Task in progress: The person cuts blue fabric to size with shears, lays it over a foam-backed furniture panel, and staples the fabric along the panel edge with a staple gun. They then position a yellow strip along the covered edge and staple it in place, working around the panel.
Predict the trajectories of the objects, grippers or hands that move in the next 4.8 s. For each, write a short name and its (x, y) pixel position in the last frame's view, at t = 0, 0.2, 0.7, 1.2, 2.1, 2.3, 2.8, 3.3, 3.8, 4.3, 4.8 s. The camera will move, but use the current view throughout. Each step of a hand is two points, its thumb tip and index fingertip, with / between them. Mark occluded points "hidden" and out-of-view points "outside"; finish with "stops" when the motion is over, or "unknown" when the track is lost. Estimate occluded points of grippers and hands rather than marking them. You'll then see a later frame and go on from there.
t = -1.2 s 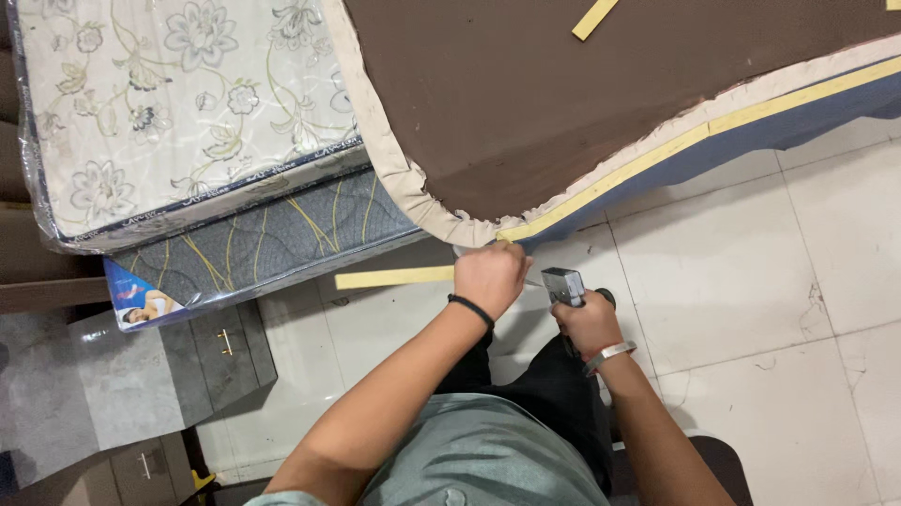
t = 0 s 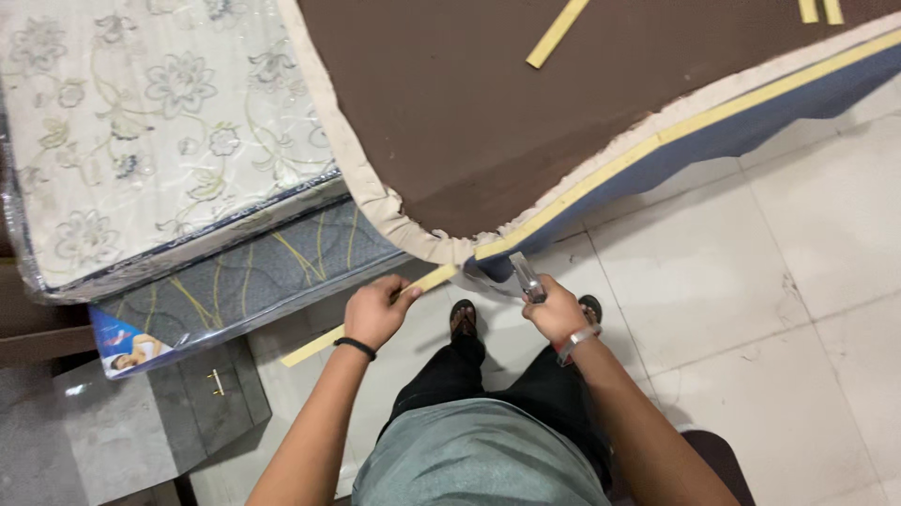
silver staple gun with red grip: (528, 278) (565, 292) (828, 276) outside outside outside outside outside outside outside outside
short yellow strip: (369, 316) (326, 355) hidden hidden hidden hidden hidden hidden hidden hidden hidden
left hand: (417, 291)/(403, 291) (398, 332)/(383, 325) (706, 287)/(722, 258) outside outside outside outside outside outside outside outside
right hand: (525, 307)/(528, 294) (555, 312)/(553, 292) (866, 299)/(831, 261) outside outside outside outside outside outside outside outside

